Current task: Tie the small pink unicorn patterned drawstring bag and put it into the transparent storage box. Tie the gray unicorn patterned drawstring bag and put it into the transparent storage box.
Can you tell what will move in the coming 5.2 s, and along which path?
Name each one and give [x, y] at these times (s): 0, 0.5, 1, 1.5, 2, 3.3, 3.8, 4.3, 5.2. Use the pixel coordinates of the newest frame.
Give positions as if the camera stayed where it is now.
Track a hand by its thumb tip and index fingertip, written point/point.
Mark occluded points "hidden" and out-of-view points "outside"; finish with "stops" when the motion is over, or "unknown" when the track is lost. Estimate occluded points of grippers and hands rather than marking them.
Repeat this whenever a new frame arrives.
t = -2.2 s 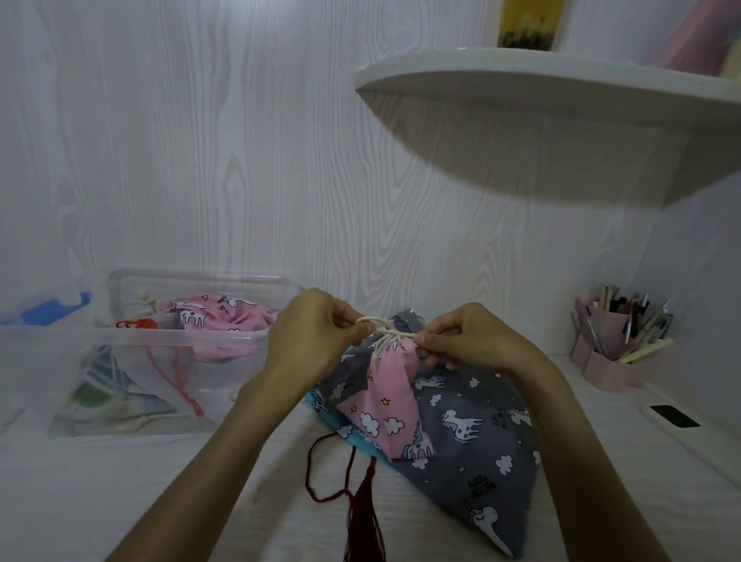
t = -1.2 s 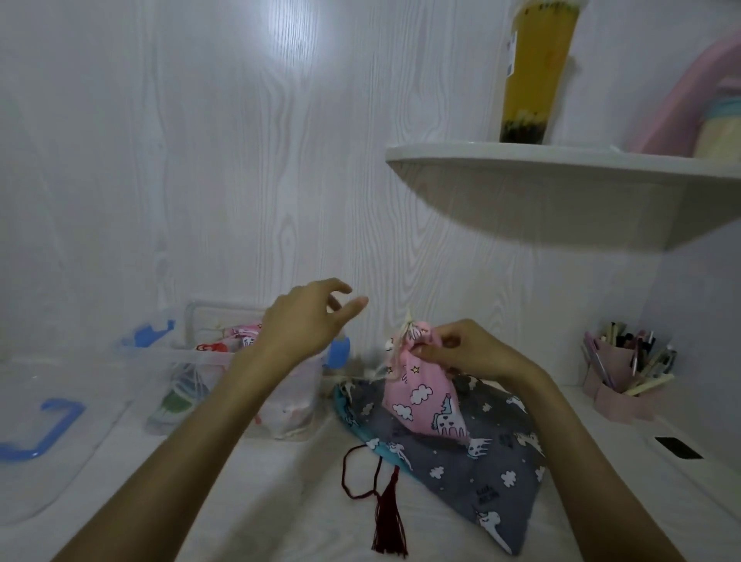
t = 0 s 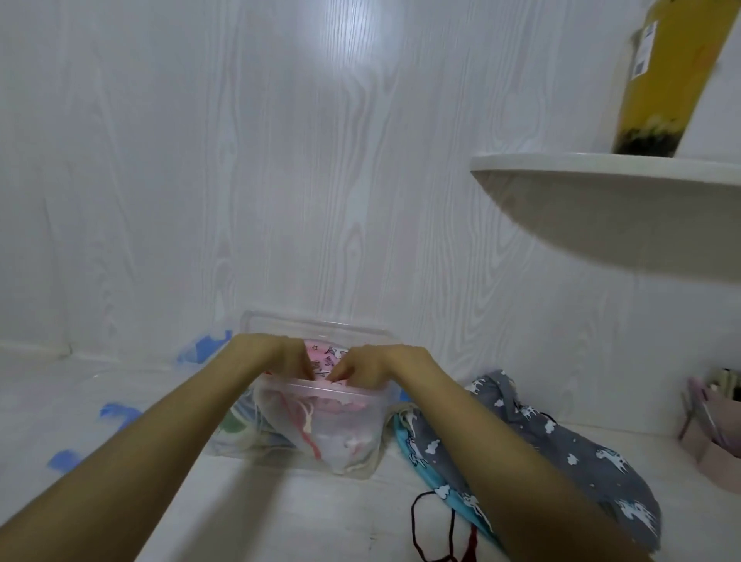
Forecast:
gray unicorn drawstring bag: [544, 454] [544, 454] [586, 556] outside [611, 541] outside outside outside outside
left hand: [309, 383]/[308, 383] [434, 332]/[439, 332] [437, 433]/[408, 423] [485, 441]/[505, 419] [469, 379]/[477, 364] [483, 426]/[479, 453] [433, 444]/[423, 456] [492, 483]/[476, 499] [477, 409]/[472, 449]
right hand: [350, 378]/[324, 378] [478, 386]/[460, 389] [508, 507]/[494, 478] [492, 442]/[468, 398] [537, 443]/[528, 420] [629, 441]/[638, 468] [651, 494]/[654, 519] [580, 500]/[591, 510] [627, 490]/[643, 512]

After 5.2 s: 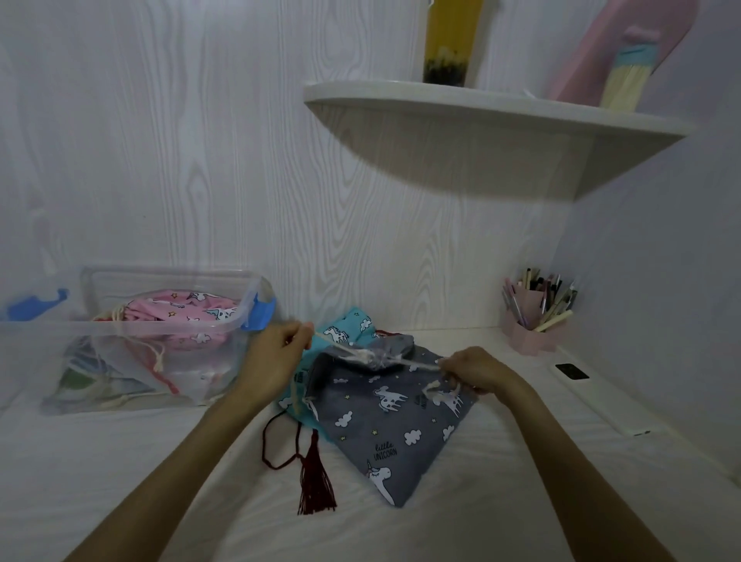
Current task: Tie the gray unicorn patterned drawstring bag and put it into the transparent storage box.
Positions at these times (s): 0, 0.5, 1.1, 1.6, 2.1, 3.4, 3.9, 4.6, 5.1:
gray unicorn drawstring bag: [388, 411] [387, 417] [387, 411] [384, 406] [381, 404] [383, 410] [378, 394] stops
left hand: [311, 320]/[306, 352] [324, 301]/[307, 292] [339, 304]/[346, 309] [326, 293]/[344, 293] [329, 302]/[338, 303] [358, 331]/[366, 348] [337, 310]/[344, 308] [331, 324]/[334, 317] [334, 324]/[334, 316]
right hand: [441, 363]/[447, 375] [344, 334]/[348, 356] [369, 338]/[388, 333] [364, 333]/[370, 349] [354, 311]/[362, 330] [363, 340]/[354, 341] [382, 315]/[376, 322] [346, 322]/[346, 324] [344, 313]/[340, 319]

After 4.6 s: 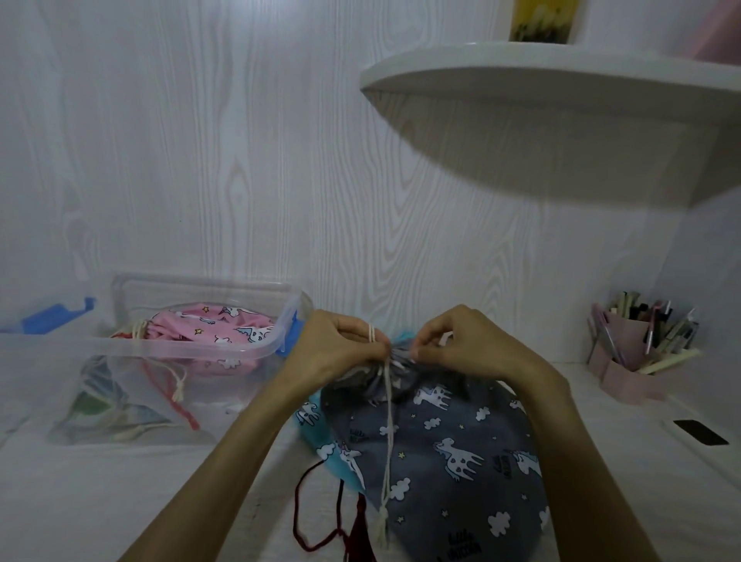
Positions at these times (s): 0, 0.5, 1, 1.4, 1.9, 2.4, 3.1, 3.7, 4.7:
left hand: [385, 354]/[389, 346] [388, 354]/[390, 344] [405, 334]/[399, 332] [407, 330]/[411, 332] [394, 339]/[390, 346] [402, 344]/[394, 352] [382, 334]/[380, 335] [368, 303]/[384, 302] [423, 360]/[440, 379]
right hand: [404, 353]/[403, 354] [402, 340]/[397, 348] [399, 348]/[389, 359] [423, 310]/[421, 317] [457, 311]/[451, 301] [417, 370]/[402, 361] [441, 341]/[438, 354] [414, 335]/[430, 360] [443, 349]/[411, 327]

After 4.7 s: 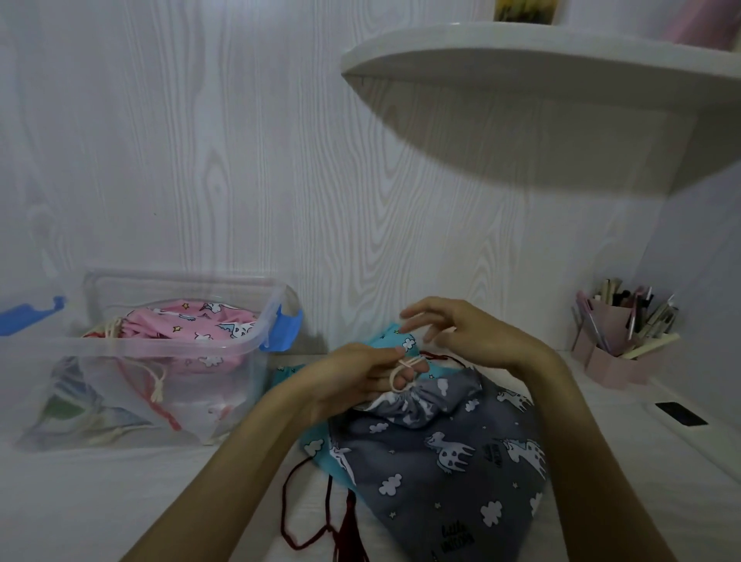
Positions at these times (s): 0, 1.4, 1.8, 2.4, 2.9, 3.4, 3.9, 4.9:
gray unicorn drawstring bag: [442, 461] [435, 450] [434, 447] [430, 439] [428, 447] [440, 465] [480, 390] [118, 296]
left hand: [412, 351]/[429, 370] [381, 348]/[381, 330] [388, 325]/[378, 327] [377, 317]/[370, 330] [366, 323]/[361, 335] [375, 353]/[363, 348] [437, 395]/[420, 362] [138, 284]/[147, 263]
right hand: [431, 340]/[399, 319] [390, 354]/[387, 358] [384, 336]/[375, 338] [423, 303]/[426, 308] [417, 312]/[419, 318] [383, 397]/[366, 367] [397, 239]/[383, 218] [174, 320]/[176, 310]

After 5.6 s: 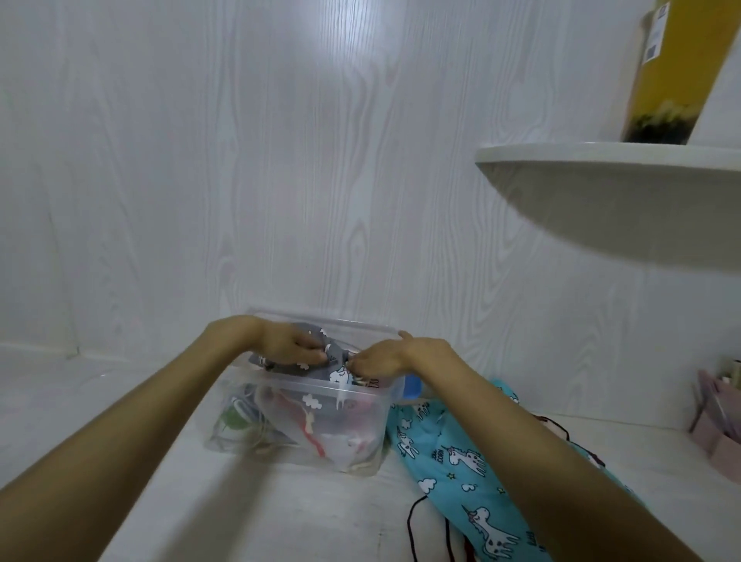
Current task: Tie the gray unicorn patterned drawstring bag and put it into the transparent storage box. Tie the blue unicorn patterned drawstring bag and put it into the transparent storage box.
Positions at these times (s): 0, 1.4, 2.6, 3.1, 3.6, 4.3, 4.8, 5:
gray unicorn drawstring bag: [315, 362] [332, 355] stops
blue unicorn drawstring bag: [480, 475] outside [549, 505] [548, 503] [555, 526] [556, 527] [569, 532] [558, 530]
left hand: [322, 359]/[319, 364] [449, 470]/[454, 465] [459, 417]/[471, 404] [468, 438]/[462, 453] [495, 476]/[475, 475] [440, 445]/[434, 433] [410, 430]/[404, 464] [376, 442]/[376, 490]
right hand: [348, 364]/[348, 359] [495, 446]/[467, 410] [555, 443]/[548, 424] [599, 434]/[597, 434] [596, 473]/[612, 507] [608, 507]/[627, 537] [691, 457]/[704, 480] [714, 498]/[717, 517]

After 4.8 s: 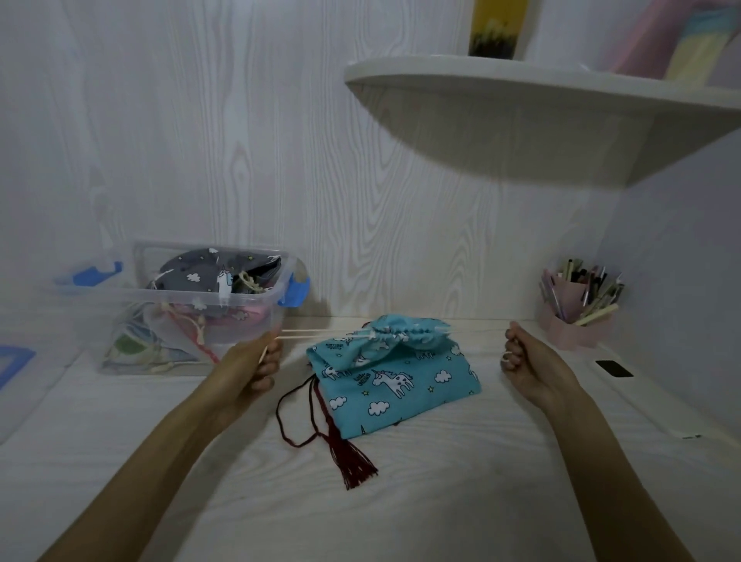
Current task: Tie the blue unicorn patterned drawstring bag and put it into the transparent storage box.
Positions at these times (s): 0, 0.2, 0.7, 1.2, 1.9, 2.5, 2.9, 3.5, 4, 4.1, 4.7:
left hand: [283, 326]/[274, 350] [258, 341]/[257, 378] [390, 381]/[380, 345] [349, 329]/[348, 338] [366, 313]/[349, 341] [380, 340]/[384, 345] [382, 306]/[371, 289] [380, 287]/[395, 294] [360, 271]/[368, 274] [358, 273]/[366, 279] [430, 327]/[419, 352]
right hand: [508, 324]/[510, 336] [523, 352]/[520, 362] [416, 384]/[426, 385] [425, 322]/[437, 347] [400, 325]/[424, 311] [368, 290]/[373, 310] [371, 275]/[366, 289] [403, 267]/[395, 271] [406, 292]/[398, 300] [413, 306]/[412, 323] [391, 260]/[402, 288]

